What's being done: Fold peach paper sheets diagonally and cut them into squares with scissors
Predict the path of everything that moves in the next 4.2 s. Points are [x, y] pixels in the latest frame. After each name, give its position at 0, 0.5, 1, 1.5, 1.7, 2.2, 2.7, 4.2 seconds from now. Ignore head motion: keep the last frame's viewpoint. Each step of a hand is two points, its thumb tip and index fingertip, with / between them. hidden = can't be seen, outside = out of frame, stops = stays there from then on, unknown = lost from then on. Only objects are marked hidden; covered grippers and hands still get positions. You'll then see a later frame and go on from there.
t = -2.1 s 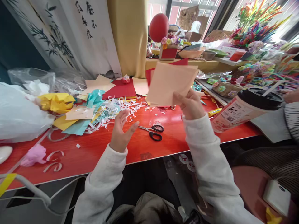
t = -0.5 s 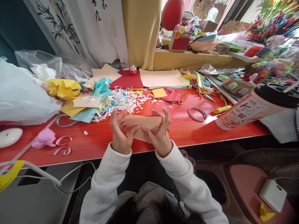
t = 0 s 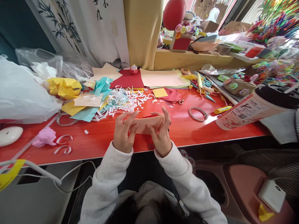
stack of small peach and red paper squares: [146, 124] [145, 125] [138, 120] [145, 122] [143, 124] [144, 126] [144, 129] [191, 94]
left hand: [137, 125]/[134, 111] [137, 124]/[135, 112] [125, 122]/[116, 112] [137, 128]/[128, 117] [137, 126]/[132, 118] [138, 126]/[134, 112] [135, 126]/[135, 122] [132, 122]/[130, 119]
right hand: [150, 125]/[160, 109] [153, 123]/[164, 106] [149, 124]/[157, 113] [154, 122]/[150, 119] [150, 123]/[151, 115] [149, 124]/[154, 117] [147, 129]/[148, 123] unknown

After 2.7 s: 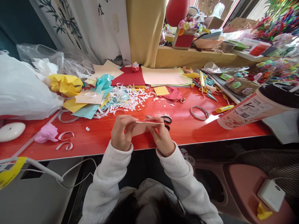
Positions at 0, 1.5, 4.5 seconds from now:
stack of small peach and red paper squares: [145, 126] [191, 93] [191, 93]
large peach paper sheet: [165, 76] [165, 76] [140, 150]
left hand: [136, 123]/[136, 119] [134, 120]/[132, 116] [110, 155]/[112, 147]

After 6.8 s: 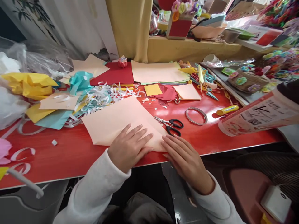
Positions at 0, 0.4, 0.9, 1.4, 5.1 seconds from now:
large peach paper sheet: [125, 123] [128, 119] [131, 121] [131, 122] [128, 124]
black-handled scissors: [170, 125] [170, 125] [171, 124] [176, 121] [176, 121]
left hand: [151, 147]/[154, 135] [156, 144]/[155, 126] [155, 143]/[157, 133] stops
right hand: [168, 155]/[159, 143] [165, 154]/[161, 143] [177, 143]/[175, 129] unknown

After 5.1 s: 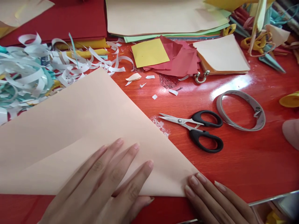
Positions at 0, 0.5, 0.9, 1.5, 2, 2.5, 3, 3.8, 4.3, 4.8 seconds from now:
large peach paper sheet: [89, 140] [75, 142] [64, 157] [68, 155] [69, 154] [68, 152] [76, 149] [67, 162] [68, 163] outside
left hand: [142, 191]/[151, 165] [147, 200]/[151, 168] [147, 209]/[150, 171] [144, 210]/[151, 169] [145, 209]/[150, 169] outside/[159, 175] outside outside/[48, 223] outside/[19, 208] outside
right hand: [198, 221]/[180, 189] [197, 209]/[187, 200] [202, 222]/[190, 215] [230, 216]/[216, 192] [231, 215]/[217, 190] [227, 202]/[236, 187] [228, 201]/[233, 190] [236, 201]/[226, 194] [234, 204]/[222, 194] outside

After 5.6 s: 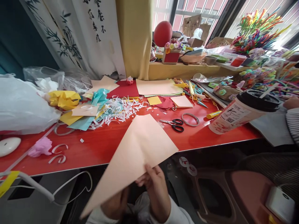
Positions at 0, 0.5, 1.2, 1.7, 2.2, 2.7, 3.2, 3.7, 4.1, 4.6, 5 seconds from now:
large peach paper sheet: [138, 152] [133, 151] [135, 148] [135, 147] [130, 148] [133, 147] stops
black-handled scissors: [174, 124] [174, 124] [173, 123] [180, 160] [161, 189] [159, 183] [159, 180] stops
left hand: [126, 182]/[129, 175] [131, 172]/[140, 172] [138, 159]/[142, 168] [142, 161]/[146, 170] [141, 161]/[143, 169] [144, 159]/[148, 167] [148, 162]/[151, 170] [150, 163]/[152, 180] [150, 163]/[152, 180] [149, 163]/[152, 179] [149, 162]/[153, 174]
right hand: [146, 161]/[142, 162] [153, 169]/[150, 181] [173, 128]/[179, 127] [182, 176]/[174, 151] [153, 199]/[150, 192] [149, 186]/[148, 184] [150, 183]/[149, 182] [150, 183]/[149, 183] [150, 183]/[149, 183] [149, 182]/[151, 184] [149, 181]/[152, 187]

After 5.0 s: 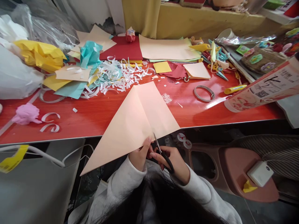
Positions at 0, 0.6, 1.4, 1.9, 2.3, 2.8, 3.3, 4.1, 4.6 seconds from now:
large peach paper sheet: [136, 121] [136, 124] [138, 126] [140, 126] [142, 127] [143, 127] [143, 128] [144, 131] [143, 131]
black-handled scissors: [161, 152] [161, 151] [162, 150] [163, 150] [164, 149] [165, 148] stops
left hand: [151, 137]/[154, 148] [152, 139]/[154, 151] [155, 142]/[156, 155] [156, 144]/[156, 162] [158, 145]/[158, 164] [160, 146]/[159, 164] [161, 147]/[162, 164] [161, 148]/[164, 164] [160, 149]/[162, 163]
right hand: [150, 155]/[153, 159] [151, 154]/[154, 158] [151, 154]/[156, 157] [152, 153]/[161, 160] [153, 153]/[162, 160] [154, 152]/[163, 158] [156, 151]/[162, 158] [155, 150]/[161, 156] [154, 150]/[161, 155]

